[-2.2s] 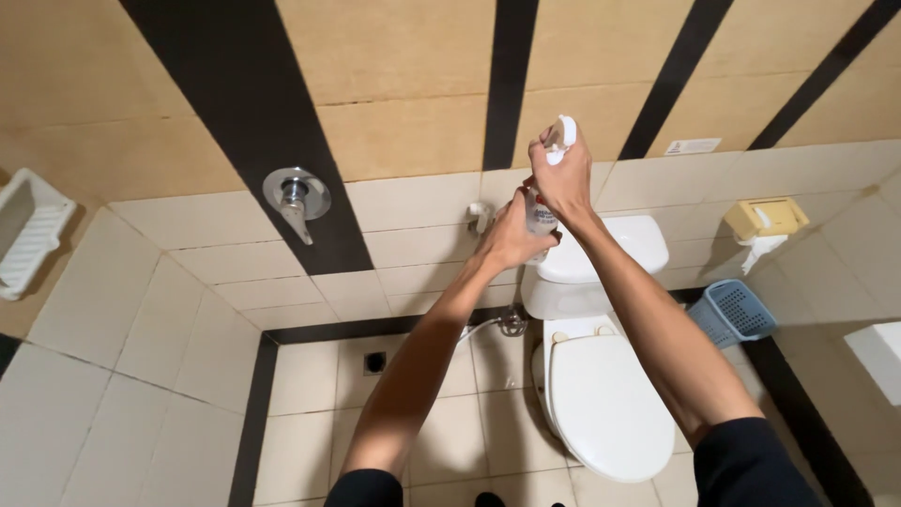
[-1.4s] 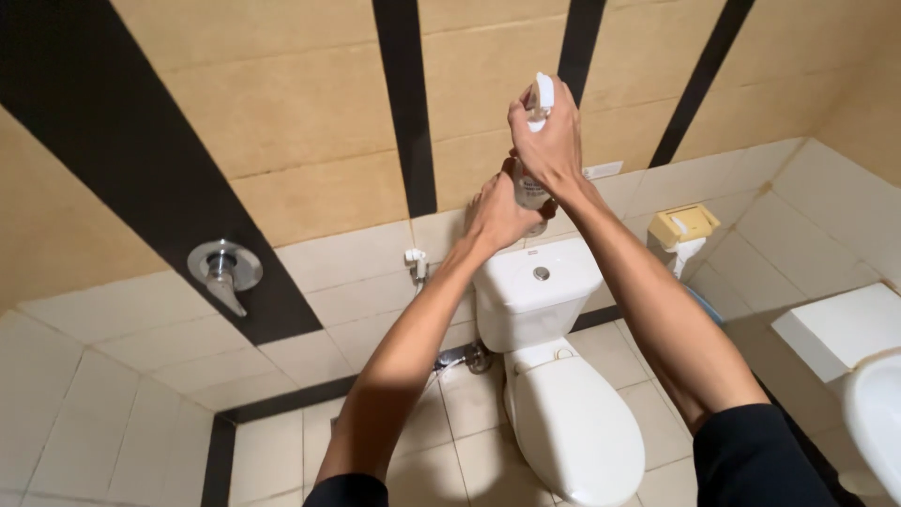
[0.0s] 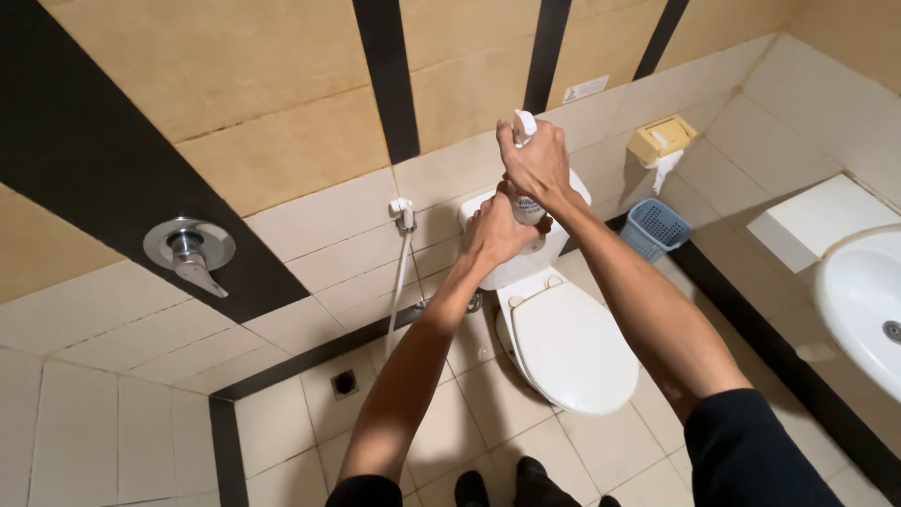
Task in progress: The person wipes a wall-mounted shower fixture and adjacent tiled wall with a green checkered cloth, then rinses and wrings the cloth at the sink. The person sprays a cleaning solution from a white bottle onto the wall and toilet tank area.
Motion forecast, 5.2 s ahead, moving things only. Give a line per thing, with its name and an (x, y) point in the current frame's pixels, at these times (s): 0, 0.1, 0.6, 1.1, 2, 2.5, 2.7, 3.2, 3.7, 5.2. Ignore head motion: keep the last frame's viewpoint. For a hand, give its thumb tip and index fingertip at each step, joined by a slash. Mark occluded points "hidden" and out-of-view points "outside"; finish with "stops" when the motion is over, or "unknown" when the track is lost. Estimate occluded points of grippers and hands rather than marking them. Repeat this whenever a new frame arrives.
translucent spray bottle with white trigger: (525, 194) (532, 191) (600, 145) (654, 132) (607, 146) (693, 89) (724, 95) (796, 88) (785, 103) (633, 171)
left hand: (551, 227)/(513, 185) (557, 225)/(518, 190) (622, 179)/(587, 137) (669, 170)/(621, 130) (631, 181)/(590, 150) (699, 138)/(661, 89) (733, 140)/(695, 94) (798, 136)/(759, 88) (793, 144)/(752, 97) (648, 200)/(606, 172)
right hand: (500, 123)/(512, 146) (508, 118)/(519, 139) (588, 64)/(602, 77) (643, 45)/(648, 75) (582, 77)/(596, 90) outside/(707, 6) (728, 10)/(736, 31) outside (795, 18)/(797, 42) (618, 108)/(623, 117)

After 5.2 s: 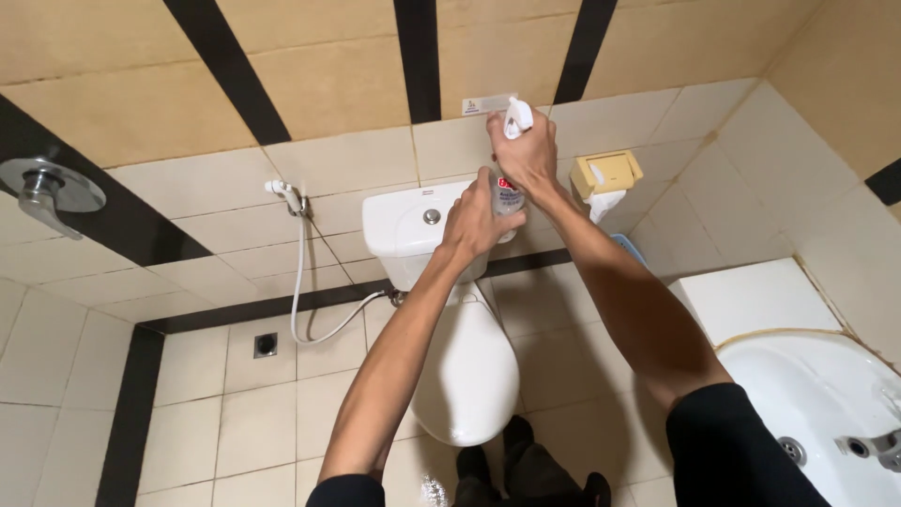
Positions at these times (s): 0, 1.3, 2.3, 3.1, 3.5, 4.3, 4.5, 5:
translucent spray bottle with white trigger: (508, 184) (558, 155) (882, 59) (858, 72) (793, 93) (822, 133) (807, 140) (740, 141)
left hand: (522, 219)/(489, 181) (572, 191)/(548, 151) (883, 118)/(843, 50) (861, 131)/(818, 69) (801, 142)/(763, 88) (823, 177)/(783, 116) (810, 187)/(774, 128) (744, 189)/(706, 132)
right hand: (491, 113)/(502, 123) (550, 77)/(566, 80) outside outside outside/(813, 17) (859, 18)/(853, 57) (829, 33)/(827, 73) (762, 39)/(768, 50)

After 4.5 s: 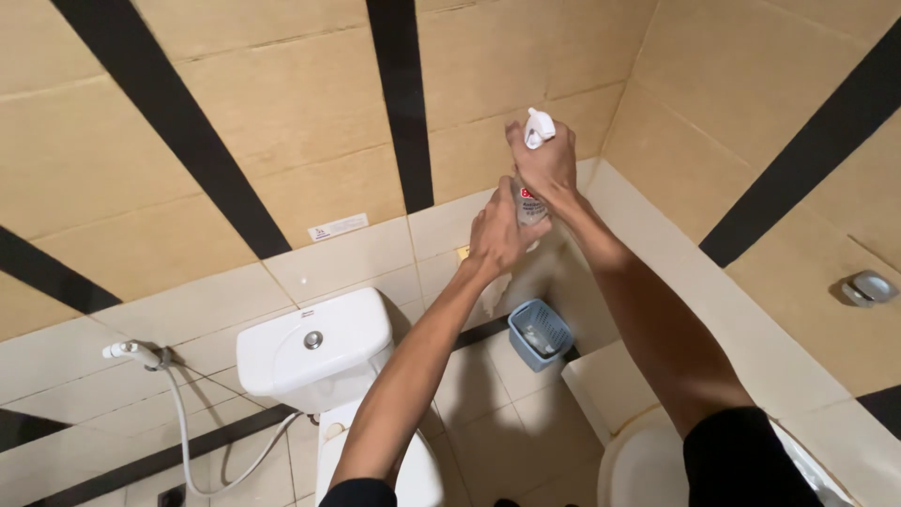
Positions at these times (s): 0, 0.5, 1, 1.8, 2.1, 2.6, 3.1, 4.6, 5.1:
translucent spray bottle with white trigger: (531, 193) (483, 203) (466, 268) (475, 277) (511, 265) (561, 251) (516, 259) (334, 325) (238, 361)
left hand: (548, 225)/(513, 187) (504, 237)/(468, 199) (486, 302)/(452, 268) (492, 305)/(465, 280) (527, 293)/(499, 267) (578, 276)/(546, 243) (531, 285)/(498, 254) (368, 341)/(324, 326) (275, 374)/(224, 368)
right hand: (508, 121)/(521, 146) (458, 135)/(469, 140) (441, 213)/(453, 218) (456, 223)/(466, 231) (494, 214)/(501, 218) (546, 201)/(555, 210) (503, 210)/(508, 217) (291, 297)/(298, 282) (176, 333)/(201, 329)

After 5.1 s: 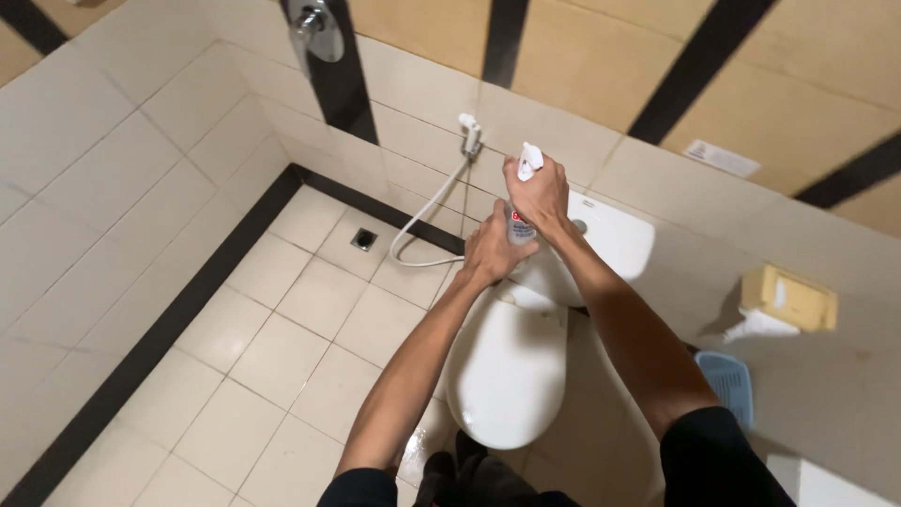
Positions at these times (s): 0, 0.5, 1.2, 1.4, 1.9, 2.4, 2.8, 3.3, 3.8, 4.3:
translucent spray bottle with white trigger: (521, 215) (441, 177) (349, 155) (342, 155) (312, 152) (268, 148) (238, 128) (199, 74) (197, 67) (212, 81)
left hand: (536, 248)/(505, 210) (460, 204)/(427, 173) (370, 178)/(351, 154) (362, 174)/(347, 153) (331, 168)/(315, 156) (280, 159)/(262, 142) (256, 140)/(240, 131) (216, 85)/(202, 77) (215, 81)/(203, 75) (225, 91)/(213, 84)
right hand: (506, 159)/(519, 169) (416, 129)/(428, 128) (322, 110)/(337, 112) (318, 112)/(332, 117) (285, 116)/(299, 119) (238, 111)/(254, 116) (205, 95)/(223, 96) (172, 36)/(189, 43) (163, 34)/(184, 40) (190, 49)/(207, 61)

